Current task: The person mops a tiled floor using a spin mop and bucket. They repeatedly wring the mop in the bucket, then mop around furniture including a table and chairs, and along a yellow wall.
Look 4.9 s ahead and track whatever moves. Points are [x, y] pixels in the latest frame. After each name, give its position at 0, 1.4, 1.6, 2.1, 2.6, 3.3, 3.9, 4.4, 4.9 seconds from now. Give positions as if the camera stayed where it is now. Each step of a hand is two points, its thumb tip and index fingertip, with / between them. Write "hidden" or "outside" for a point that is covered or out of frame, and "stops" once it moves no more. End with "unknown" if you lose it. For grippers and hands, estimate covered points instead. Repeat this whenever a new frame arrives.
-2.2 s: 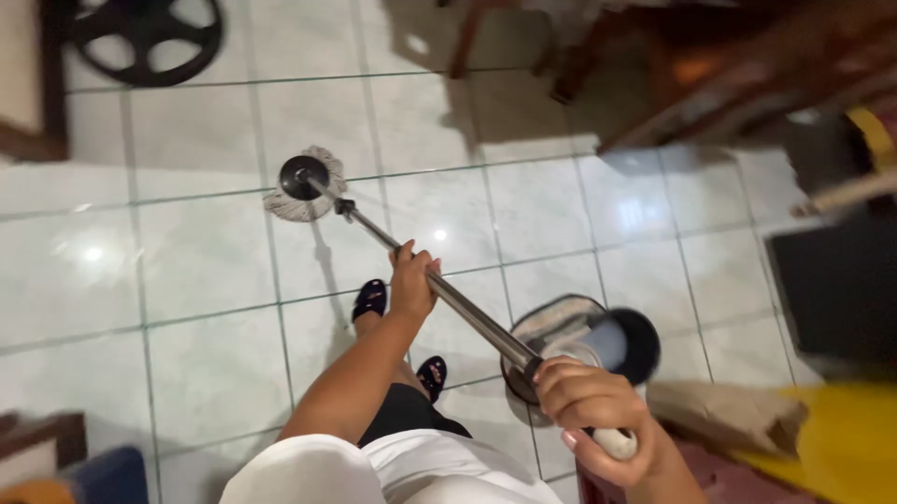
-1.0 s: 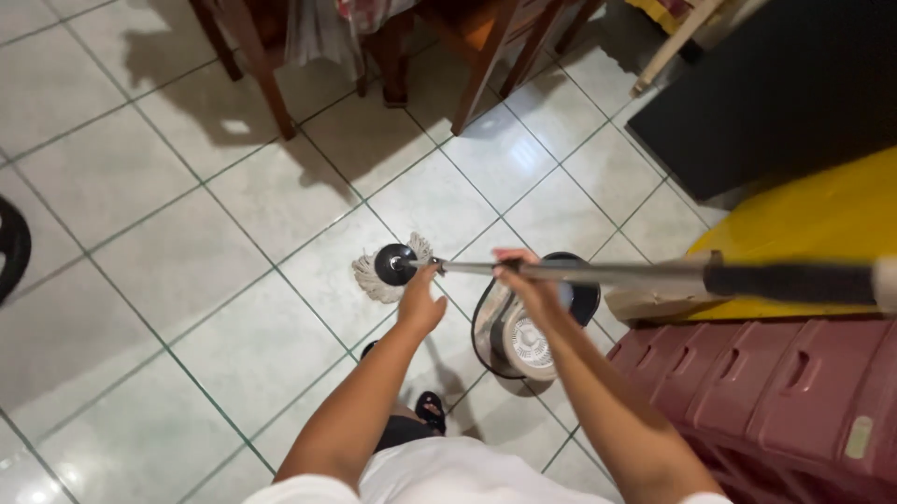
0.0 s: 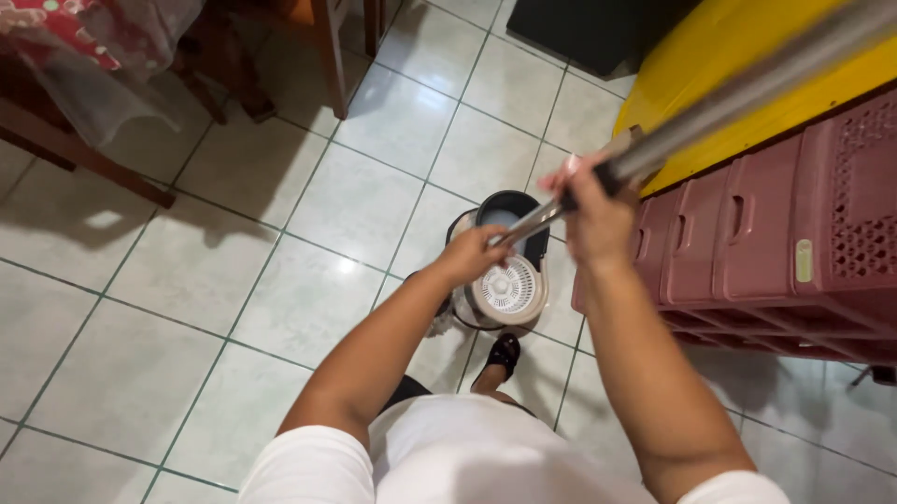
spin mop with metal handle: [554, 210] [637, 167] [627, 159] [622, 153] [640, 137] [750, 51] [720, 89] [663, 133] [626, 168]
left hand: [508, 254]/[512, 235] [602, 195]/[590, 177] [570, 207]/[564, 197] [557, 198]/[540, 207] [539, 219]/[545, 215] [696, 105]/[690, 58] [692, 123]/[674, 126] [624, 176]/[616, 172] [614, 183]/[602, 178]
right hand: [571, 153]/[568, 174] [613, 159]/[621, 162] [605, 150]/[613, 157] [617, 126]/[619, 136] [614, 128]/[616, 138] [743, 28]/[752, 16] outside/[785, 22] [715, 62]/[717, 82] [633, 137]/[642, 146]

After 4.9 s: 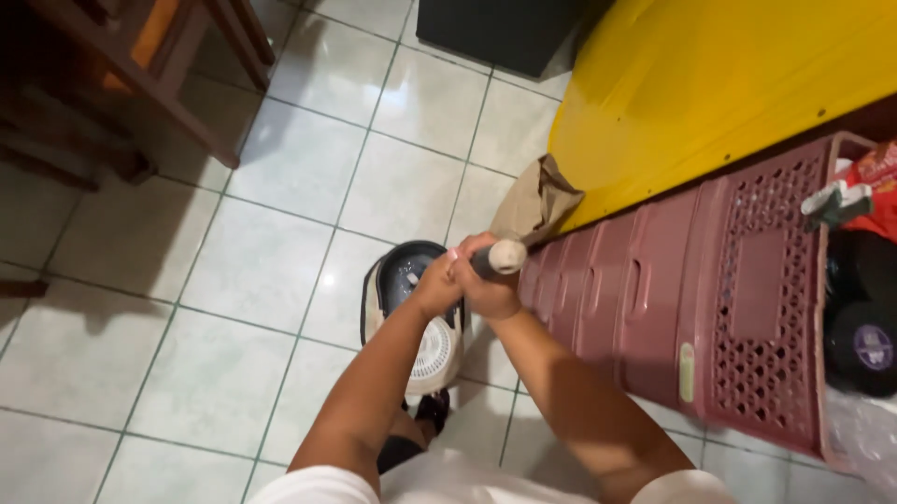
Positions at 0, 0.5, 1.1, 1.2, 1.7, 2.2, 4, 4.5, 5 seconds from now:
spin mop with metal handle: [469, 266] [471, 252] [469, 246] [463, 254] [455, 293] [442, 317] [474, 202] [502, 201] [506, 209]
left hand: [472, 270]/[467, 256] [479, 261]/[469, 254] [466, 270]/[450, 269] [468, 275]/[456, 269] [463, 295]/[464, 279] [450, 312]/[446, 295] [483, 227]/[473, 206] [509, 212]/[492, 222] [505, 232]/[492, 238]
right hand: [447, 252]/[458, 263] [439, 221]/[445, 242] [433, 221]/[443, 251] [433, 230]/[440, 260] [428, 279]/[441, 297] [414, 306]/[421, 317] [458, 174]/[456, 188] [498, 112]/[503, 163] [488, 140]/[493, 195]

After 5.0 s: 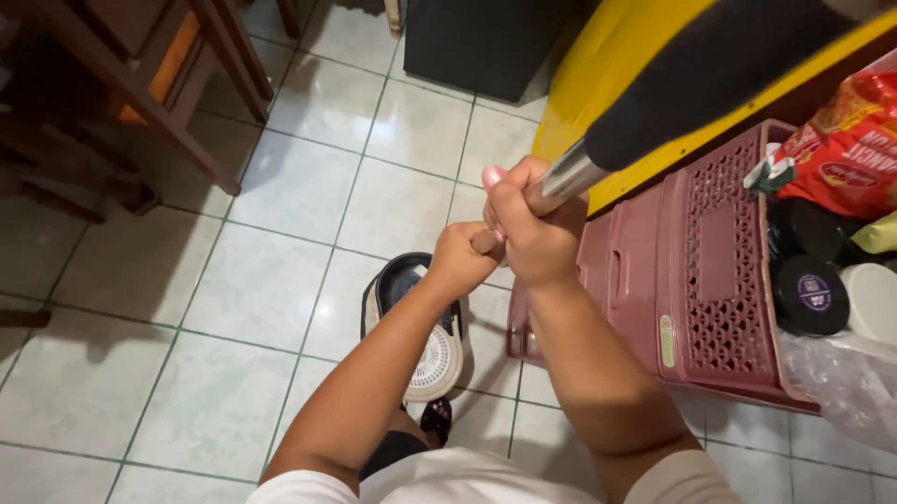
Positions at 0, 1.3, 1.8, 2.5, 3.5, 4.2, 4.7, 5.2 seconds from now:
spin mop with metal handle: [505, 227] [481, 233] [477, 265] [454, 288] [470, 227] [533, 263] [621, 397] [639, 448]
left hand: [502, 249]/[490, 255] [474, 263]/[469, 263] [475, 284]/[467, 281] [466, 291]/[470, 290] [445, 363]/[422, 352] [439, 404]/[419, 388] [431, 421]/[413, 402] [430, 431]/[412, 410]
right hand: [491, 168]/[497, 213] [466, 196]/[474, 232] [466, 238]/[474, 261] [436, 285]/[439, 290] [458, 239]/[455, 224] [557, 238]/[520, 215] [662, 363]/[623, 336] [603, 430]/[611, 412]

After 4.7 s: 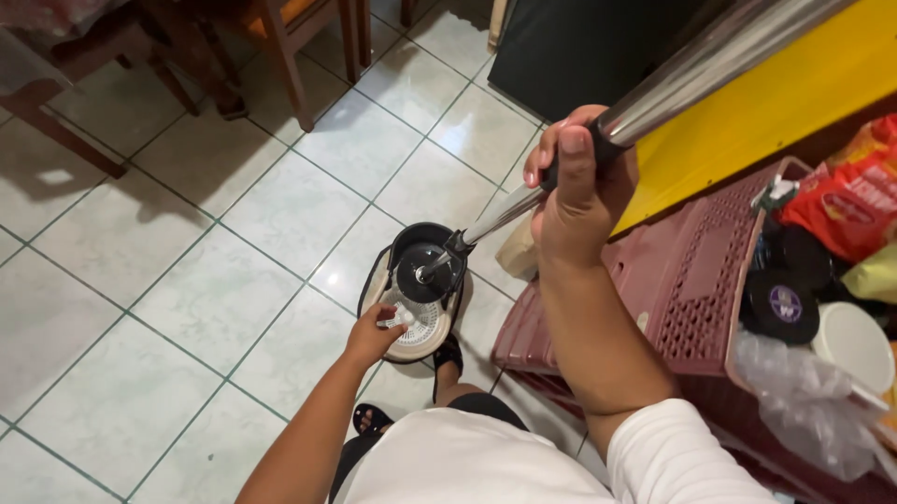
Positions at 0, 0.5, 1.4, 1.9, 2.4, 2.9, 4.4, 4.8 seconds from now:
spin mop with metal handle: [554, 175] [557, 217] [494, 194] [469, 234] [537, 178] [471, 236] [448, 233] [477, 184]
left hand: [406, 328]/[396, 311] [402, 335]/[393, 317] [508, 213]/[480, 190] [475, 248]/[464, 254] [546, 198]/[513, 224] [487, 241]/[471, 249] [463, 251]/[451, 240] [487, 203]/[476, 187]
right hand: [586, 124]/[568, 128] [531, 182]/[543, 188] [510, 148]/[528, 125] [455, 191]/[468, 217] [562, 56]/[564, 111] [465, 193]/[470, 214] [435, 200]/[444, 220] [456, 96]/[467, 142]

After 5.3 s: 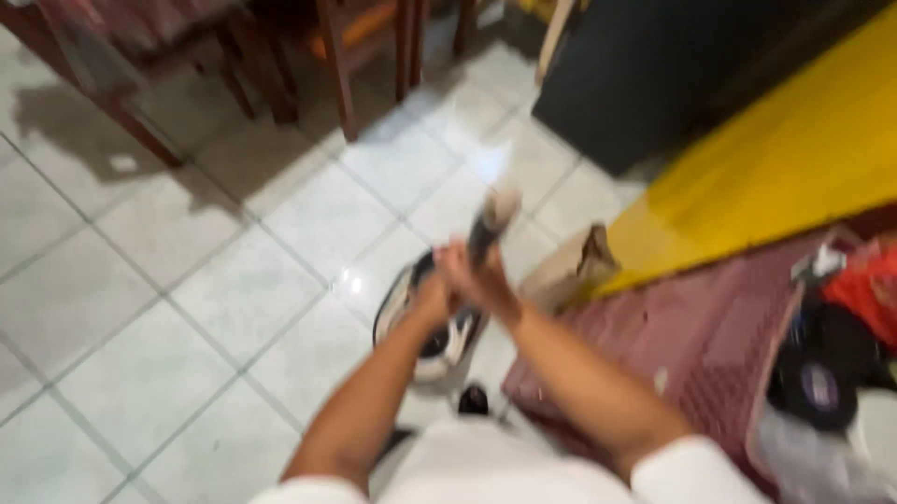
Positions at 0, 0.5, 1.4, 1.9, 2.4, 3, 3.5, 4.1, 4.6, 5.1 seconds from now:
spin mop with metal handle: [460, 283] [471, 287] [462, 308] [493, 249] [464, 292] [487, 279] [490, 302] [469, 329] stops
left hand: [468, 301]/[459, 286] [480, 297]/[471, 277] [473, 311]/[463, 289] [514, 254]/[494, 247] [477, 310]/[462, 295] [452, 304]/[449, 255] [408, 294]/[403, 246] [386, 295]/[384, 251] [388, 303]/[391, 261] [388, 303]/[387, 262]
right hand: [444, 252]/[456, 274] [454, 244]/[463, 259] [459, 282]/[462, 295] [478, 176]/[498, 220] [457, 252]/[467, 273] [477, 205]/[495, 239] [533, 164]/[538, 213] [466, 276]/[471, 297] [521, 173]/[527, 194] [494, 229]/[496, 271]

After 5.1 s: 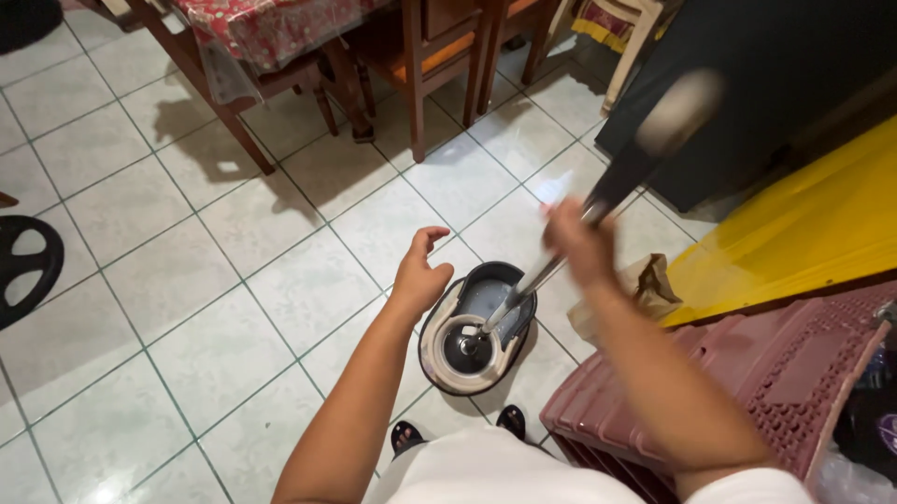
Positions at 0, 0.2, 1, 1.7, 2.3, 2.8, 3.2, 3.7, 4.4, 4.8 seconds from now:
spin mop with metal handle: [524, 286] [554, 260] [533, 257] [539, 240] [516, 265] [512, 280] [521, 281] [555, 253] [594, 274] [600, 252]
left hand: [445, 269]/[447, 232] [452, 272]/[453, 237] [453, 279]/[457, 248] [468, 290]/[455, 259] [470, 290]/[454, 261] [474, 299]/[457, 269] [502, 332]/[491, 290] [572, 280]/[559, 246] [525, 319]/[511, 291] [527, 296]/[517, 271]
right hand: [554, 201]/[551, 240] [626, 68]/[656, 122] [576, 104]/[594, 120] [620, 61]/[628, 86] [511, 221]/[514, 241] [529, 237]/[531, 266] [504, 250]/[521, 262] [512, 316]/[516, 297] [520, 297]/[519, 293] [531, 283]/[525, 275]

